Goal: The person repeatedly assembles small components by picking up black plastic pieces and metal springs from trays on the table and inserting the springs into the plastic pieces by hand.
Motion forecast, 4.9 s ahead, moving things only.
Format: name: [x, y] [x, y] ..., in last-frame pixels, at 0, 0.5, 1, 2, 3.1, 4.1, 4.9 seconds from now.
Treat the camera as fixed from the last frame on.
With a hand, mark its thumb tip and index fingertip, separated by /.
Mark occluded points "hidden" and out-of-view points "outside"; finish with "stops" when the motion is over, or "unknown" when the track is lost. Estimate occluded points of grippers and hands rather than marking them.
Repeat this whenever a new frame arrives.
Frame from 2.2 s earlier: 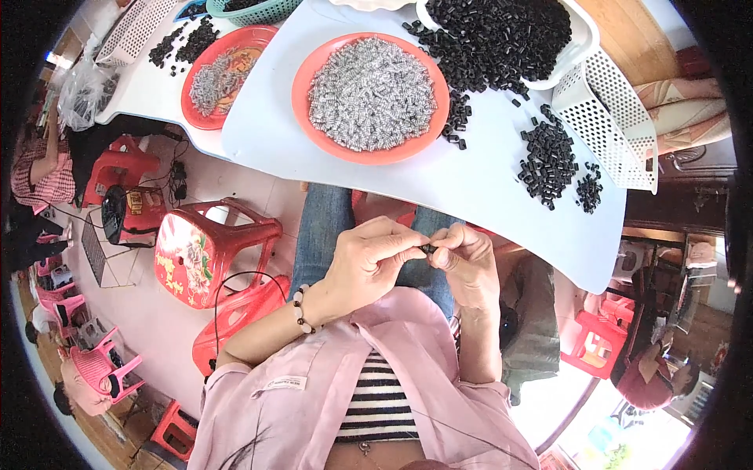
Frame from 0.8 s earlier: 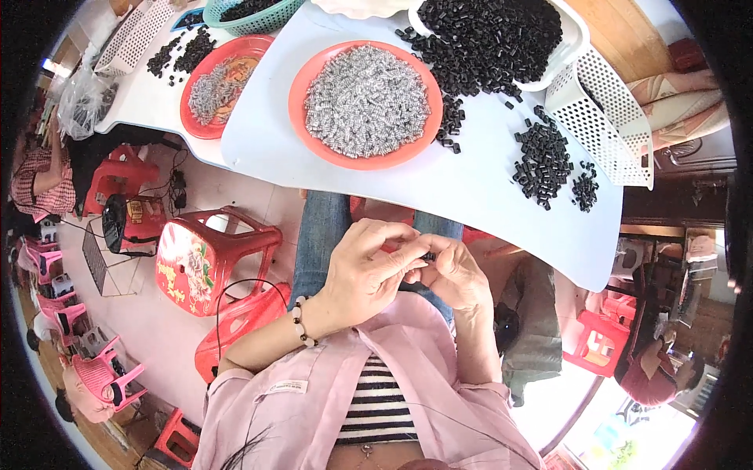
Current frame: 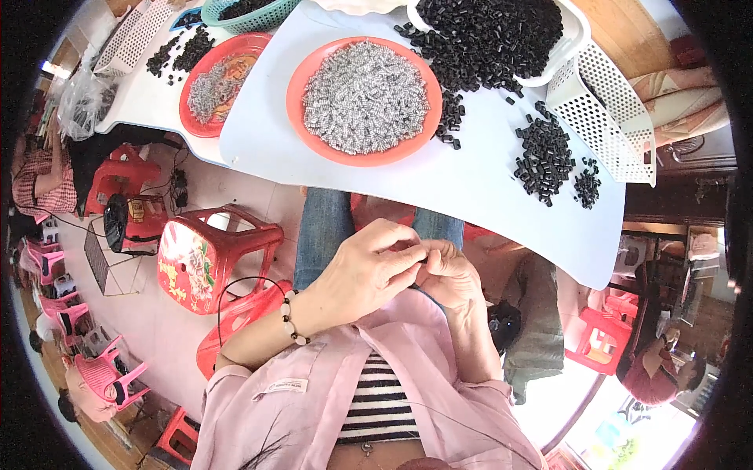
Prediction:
black plastic barrel: hidden hidden [456, 145] [456, 145] [441, 196] hidden hidden
left hand: [414, 270]/[428, 250] [412, 259]/[416, 240] [416, 255]/[424, 236] [414, 237]/[419, 226] [426, 219]/[428, 199] [385, 205]/[395, 192] [382, 194]/[387, 179]
right hand: [441, 256]/[400, 253] [451, 231]/[407, 241] [424, 247]/[426, 242] [466, 156]/[477, 146] [439, 208]/[450, 191] [407, 152]/[399, 142] [414, 113]/[412, 108]

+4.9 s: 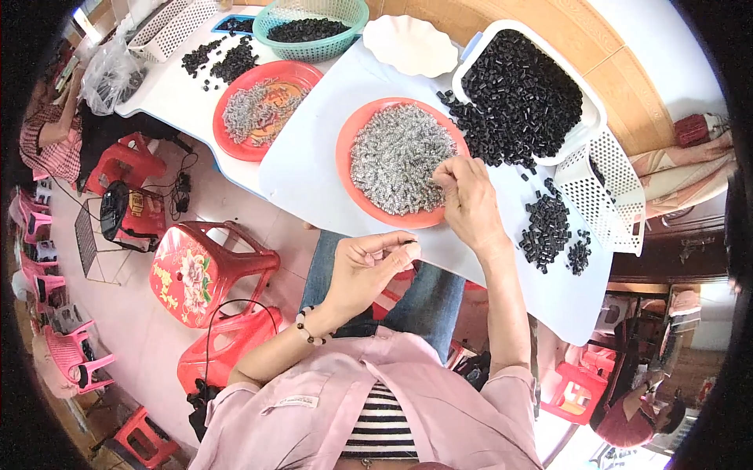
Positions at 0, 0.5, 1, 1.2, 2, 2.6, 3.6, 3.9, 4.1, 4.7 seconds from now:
black plastic barrel: hidden hidden hidden hidden hidden hidden [436, 255] [445, 263] [450, 269] [438, 264]
small metal spring: hidden hidden [433, 159] [429, 155] [428, 152] hidden [438, 259] hidden hidden hidden
left hand: [411, 250]/[416, 237] [423, 170]/[427, 167] [434, 168]/[434, 166] [429, 163]/[429, 162] [419, 155]/[422, 151] [414, 168]/[410, 153] [424, 245]/[431, 256] [430, 251]/[434, 270] [440, 267]/[444, 271] [429, 266]/[439, 260]
right hand: [445, 179]/[445, 176] [450, 158]/[443, 159] [440, 156]/[434, 155] [441, 153]/[435, 153] [436, 153]/[426, 162] [448, 167]/[447, 163] [442, 266]/[444, 253] [444, 271]/[448, 250] [446, 279]/[448, 263] [497, 197]/[496, 189]

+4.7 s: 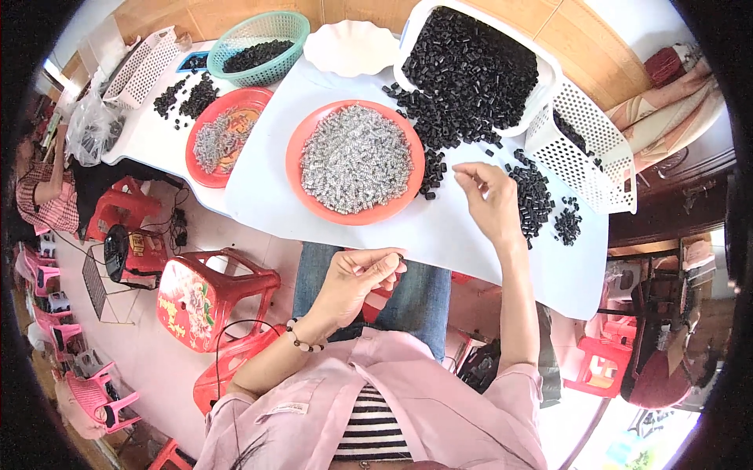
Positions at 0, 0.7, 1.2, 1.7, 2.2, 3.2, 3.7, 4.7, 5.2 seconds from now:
black plastic barrel: [400, 257] [406, 273] [402, 261] [406, 266] [406, 275] [403, 293] [405, 273] [411, 266] [414, 262]
small black plastic plunger: hidden [444, 160] [449, 212] [424, 263] [416, 277] hidden hidden hidden hidden
left hand: [393, 261]/[405, 254] [397, 276]/[407, 270] [399, 268]/[407, 255] [403, 274]/[409, 259] [402, 282]/[407, 263] [386, 294]/[406, 279] [395, 281]/[403, 263] [400, 290]/[410, 276] [407, 273]/[409, 258]
right hand: [459, 181]/[457, 172] [455, 160]/[453, 155] [452, 211]/[446, 207] [433, 262]/[427, 257] [422, 279]/[420, 271] [404, 293]/[412, 292] [440, 267]/[401, 268] [427, 276]/[395, 277] [440, 263]/[418, 261]

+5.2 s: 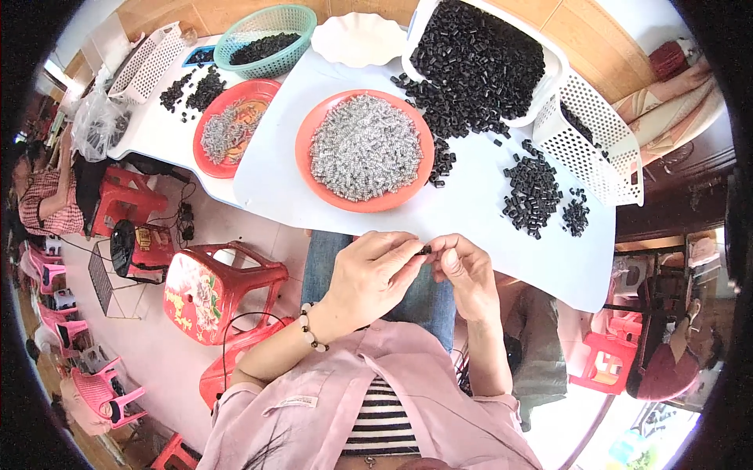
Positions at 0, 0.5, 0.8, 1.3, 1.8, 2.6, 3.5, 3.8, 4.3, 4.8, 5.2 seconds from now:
black plastic barrel: hidden hidden hidden hidden [454, 159] [414, 236] [391, 233] [390, 234] [384, 232] [383, 227] [386, 223]
left hand: [417, 260]/[420, 244] [429, 264]/[431, 245] [429, 265]/[433, 242] [423, 265]/[427, 251] [411, 265]/[416, 254] [404, 237]/[412, 220] [383, 237]/[393, 225] [384, 238]/[393, 228] [378, 235]/[388, 224] [373, 231]/[383, 218] [371, 227]/[389, 216]
right hand: [451, 250]/[428, 249] [445, 248]/[435, 252] [445, 244]/[434, 251] [601, 118]/[603, 120] [464, 167]/[459, 153] [419, 239]/[404, 228] [399, 191]/[402, 187] [394, 194]/[395, 189] [397, 201]/[394, 195] [397, 194]/[395, 189] [397, 215]/[394, 210]

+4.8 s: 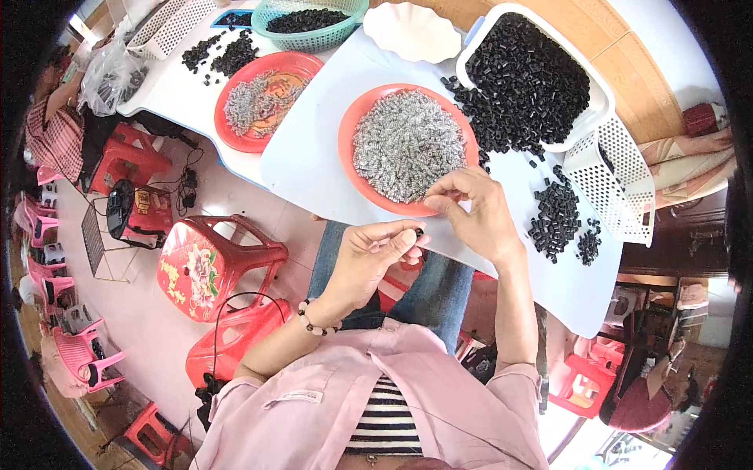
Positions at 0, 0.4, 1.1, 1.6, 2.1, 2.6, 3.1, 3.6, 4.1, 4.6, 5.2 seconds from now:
black plastic barrel: [419, 233] [426, 230] hidden hidden [433, 208] [445, 237] [456, 245] [457, 258] [445, 250] [445, 252] [453, 263]
small metal spring: hidden [440, 222] [436, 188] [441, 195] [447, 202] hidden hidden hidden hidden hidden hidden
small black plastic plunger: hidden hidden hidden hidden hidden hidden hidden hidden [485, 173] [494, 173] [464, 264]
left hand: [409, 235]/[420, 223] [413, 233]/[429, 223] [428, 195]/[436, 189] [421, 174]/[424, 172] [424, 204]/[441, 201] [437, 231]/[449, 238] [447, 237]/[458, 253] [458, 261]/[465, 257] [443, 258]/[450, 248] [445, 259]/[452, 249] [450, 272]/[459, 253]
right hand: [436, 201]/[436, 195] [443, 226]/[439, 219] [442, 181]/[436, 184] [441, 164]/[436, 159] [452, 204]/[452, 196] [454, 245]/[453, 227] [462, 254]/[465, 237] [463, 264]/[463, 248] [497, 181]/[494, 171] [499, 181]/[501, 175] [469, 267]/[468, 258]

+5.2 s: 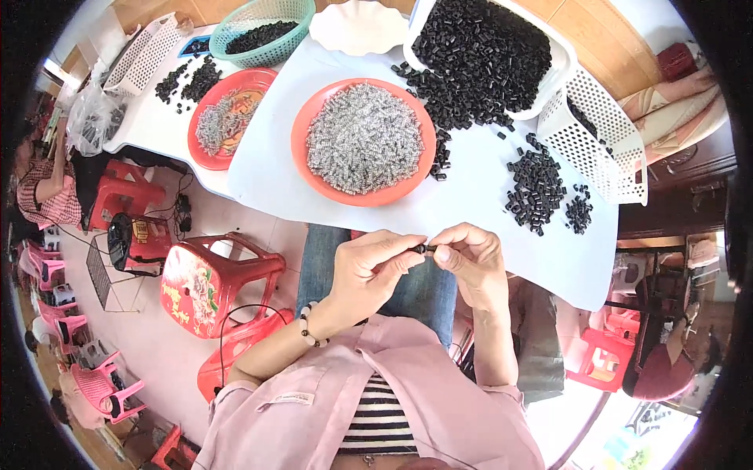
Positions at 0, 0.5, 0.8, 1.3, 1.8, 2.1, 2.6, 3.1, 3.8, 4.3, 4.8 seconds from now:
black plastic barrel: [419, 248] [421, 248] [427, 260] [415, 265] [415, 267] [423, 264] [416, 267] [414, 267] [409, 253] [421, 256] [410, 252]
left hand: [417, 258]/[424, 237] [416, 258]/[423, 239] [418, 266]/[428, 248] [406, 267]/[417, 256] [393, 272]/[417, 257] [416, 268]/[425, 253] [403, 269]/[413, 258] [398, 271]/[411, 256] [405, 256]/[411, 246] [415, 259]/[424, 250] [402, 258]/[410, 241]
right hand: [437, 251]/[436, 241] [432, 252]/[435, 244] [434, 262]/[435, 255] [422, 268]/[428, 268] [422, 272]/[426, 271] [429, 269]/[437, 267] [421, 269]/[430, 268] [414, 274]/[423, 269] [419, 262]/[420, 253] [434, 258]/[430, 251] [432, 262]/[435, 249]

